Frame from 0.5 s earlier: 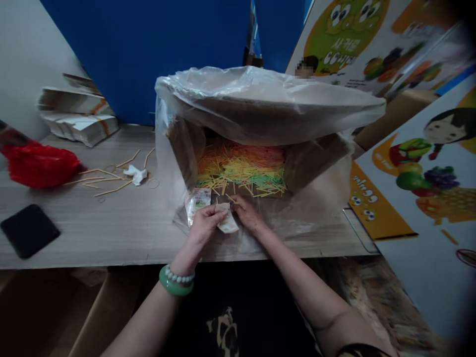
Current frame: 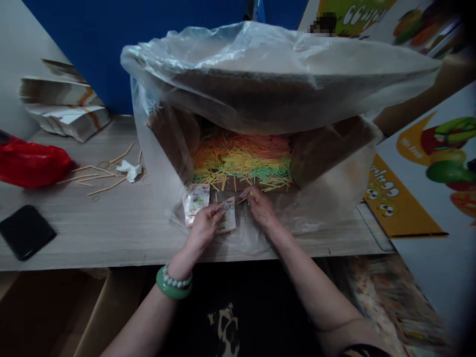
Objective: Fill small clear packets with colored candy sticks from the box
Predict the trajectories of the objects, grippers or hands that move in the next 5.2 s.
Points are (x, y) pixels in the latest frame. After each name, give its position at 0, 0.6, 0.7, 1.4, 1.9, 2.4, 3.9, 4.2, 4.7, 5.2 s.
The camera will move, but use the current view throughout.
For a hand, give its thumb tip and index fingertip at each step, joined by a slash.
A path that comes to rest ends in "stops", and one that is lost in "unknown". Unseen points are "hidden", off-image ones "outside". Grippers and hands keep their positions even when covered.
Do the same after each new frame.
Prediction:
small clear printed packet: (226, 215) (223, 213) (221, 212) (218, 212) (225, 220) (226, 223) (126, 228) stops
bunch of yellow candy sticks: (245, 196) (242, 189) (238, 197) (245, 199) (228, 197) (226, 200) hidden hidden hidden hidden
left hand: (229, 212)/(228, 218) (221, 212)/(218, 220) (218, 210)/(218, 217) (220, 212)/(212, 221) (230, 219)/(221, 224) (230, 214)/(230, 215) (153, 209)/(152, 202) (194, 200)/(192, 204) (202, 209)/(206, 211) (201, 209)/(207, 208)
right hand: (249, 195)/(244, 196) (241, 186)/(236, 184) (237, 199)/(230, 199) (241, 197)/(237, 195) (227, 187)/(228, 190) (219, 199)/(217, 201) (213, 196)/(209, 195) (203, 185)/(197, 185) unknown

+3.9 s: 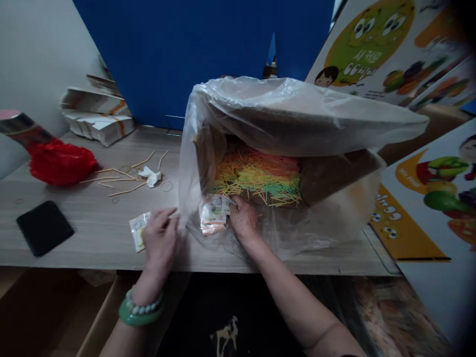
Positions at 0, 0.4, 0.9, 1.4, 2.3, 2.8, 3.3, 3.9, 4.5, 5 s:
small clear printed packet: (216, 209) (214, 210) (220, 212) (218, 213) (270, 217) (256, 220) (268, 218) (247, 224) (252, 232) (256, 229)
bunch of yellow candy sticks: hidden hidden hidden hidden hidden (273, 215) (276, 215) (281, 217) (269, 210) (258, 218)
left hand: (177, 213)/(175, 207) (215, 208)/(212, 211) (218, 217)/(221, 220) (217, 218)/(222, 217) (270, 218)/(274, 205) (265, 222)/(265, 218) (272, 226)/(275, 227) (257, 225)/(251, 226) (260, 231)/(248, 238) (254, 221)/(255, 224)
right hand: (230, 206)/(225, 205) (221, 195)/(215, 194) unknown

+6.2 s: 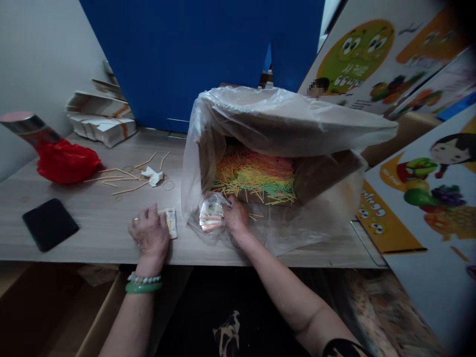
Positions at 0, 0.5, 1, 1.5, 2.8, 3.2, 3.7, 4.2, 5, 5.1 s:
small clear printed packet: (213, 208) (217, 204) (226, 208) (225, 212) hidden (247, 225) (240, 226) (244, 229) (247, 234) (247, 233)
bunch of yellow candy sticks: hidden hidden (247, 170) (263, 168) hidden hidden (262, 221) (274, 208) (263, 210) (263, 210)
left hand: (164, 212)/(159, 204) (225, 200)/(221, 199) (232, 203)/(230, 201) (232, 206)/(230, 204) (289, 195)/(287, 186) (264, 228)/(258, 220) (251, 225)/(249, 220) (249, 224)/(244, 231) (255, 228)/(250, 231) (255, 228)/(249, 232)
right hand: (228, 206)/(226, 205) (243, 190)/(238, 187) (253, 174)/(248, 171) (259, 173)/(255, 178) unknown

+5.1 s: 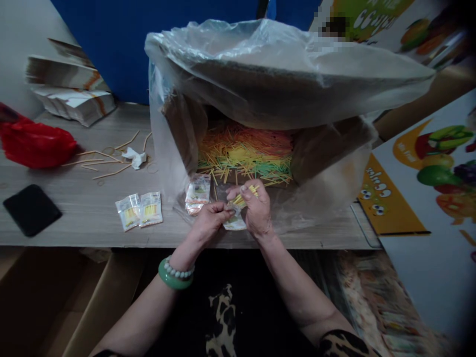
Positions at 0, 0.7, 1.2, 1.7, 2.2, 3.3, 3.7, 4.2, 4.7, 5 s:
small clear printed packet: (234, 217) (234, 216) (238, 214) (238, 209) (235, 204) (220, 204) (203, 224) (165, 242) (129, 211) (122, 211)
bunch of yellow candy sticks: (245, 194) (245, 200) (239, 194) (242, 193) (236, 189) (225, 197) (209, 210) hidden hidden hidden
left hand: (238, 213)/(232, 217) (237, 206)/(237, 208) (248, 204)/(243, 202) (247, 202)/(241, 201) (242, 196)/(238, 195) (227, 212)/(227, 199) (203, 213)/(214, 208) (171, 227)/(177, 229) (138, 200)/(133, 194) (154, 209)/(154, 198)
right hand: (242, 186)/(245, 190) (244, 189)/(245, 193) (237, 190)/(233, 187) (251, 174)/(249, 175) (244, 187)/(242, 186) (232, 203)/(231, 206) (218, 215)/(219, 219) (183, 234)/(185, 234) (203, 193)/(211, 190) (208, 190)/(209, 189)

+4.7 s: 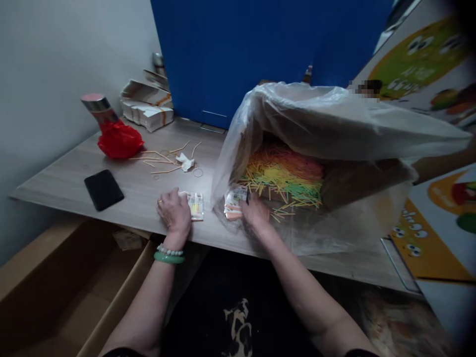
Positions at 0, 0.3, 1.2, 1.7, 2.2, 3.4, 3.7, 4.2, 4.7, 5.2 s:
small clear printed packet: hidden (236, 198) (249, 205) (246, 205) (266, 218) (262, 218) (261, 218) (260, 223) (267, 220) (263, 218)
bunch of yellow candy sticks: hidden hidden hidden (283, 164) (287, 209) (294, 211) (300, 199) (287, 205) (283, 208) (267, 218)
left hand: (189, 195)/(184, 190) (199, 206)/(198, 197) (261, 198)/(256, 194) (257, 199)/(252, 195) (279, 218)/(276, 211) unknown
right hand: (242, 200)/(248, 199) (245, 199)/(244, 198) (274, 173)/(269, 174) (284, 170)/(279, 164) (280, 213)/(279, 208) (294, 204)/(292, 207) (303, 189)/(299, 193) (289, 199)/(287, 202) (280, 203)/(278, 207) (275, 211)/(267, 201)

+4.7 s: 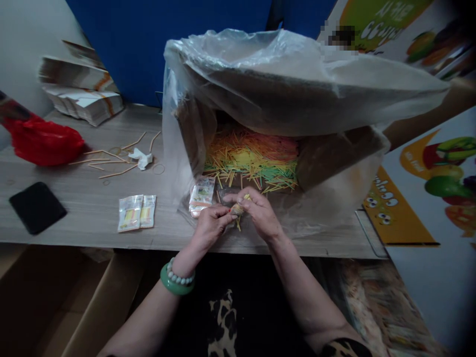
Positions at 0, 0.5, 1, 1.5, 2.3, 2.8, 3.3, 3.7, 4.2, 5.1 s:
small clear printed packet: (234, 215) (229, 214) (204, 230) (150, 209) stops
bunch of yellow candy sticks: (242, 203) (228, 216) hidden hidden hidden hidden hidden hidden hidden hidden
left hand: (239, 214)/(233, 223) (231, 204)/(236, 204) (201, 222)/(204, 218) (184, 211)/(185, 199) (238, 225)/(235, 204) (236, 218)/(244, 216) (237, 220)/(245, 216) (239, 221)/(244, 220) stops
right hand: (237, 198)/(237, 202) (234, 207)/(228, 196) (211, 229)/(214, 234) (240, 227)/(234, 223) (267, 228)/(260, 229) (252, 192)/(247, 177) (249, 173)/(245, 173) (248, 164)/(245, 162) (230, 179)/(245, 172) unknown

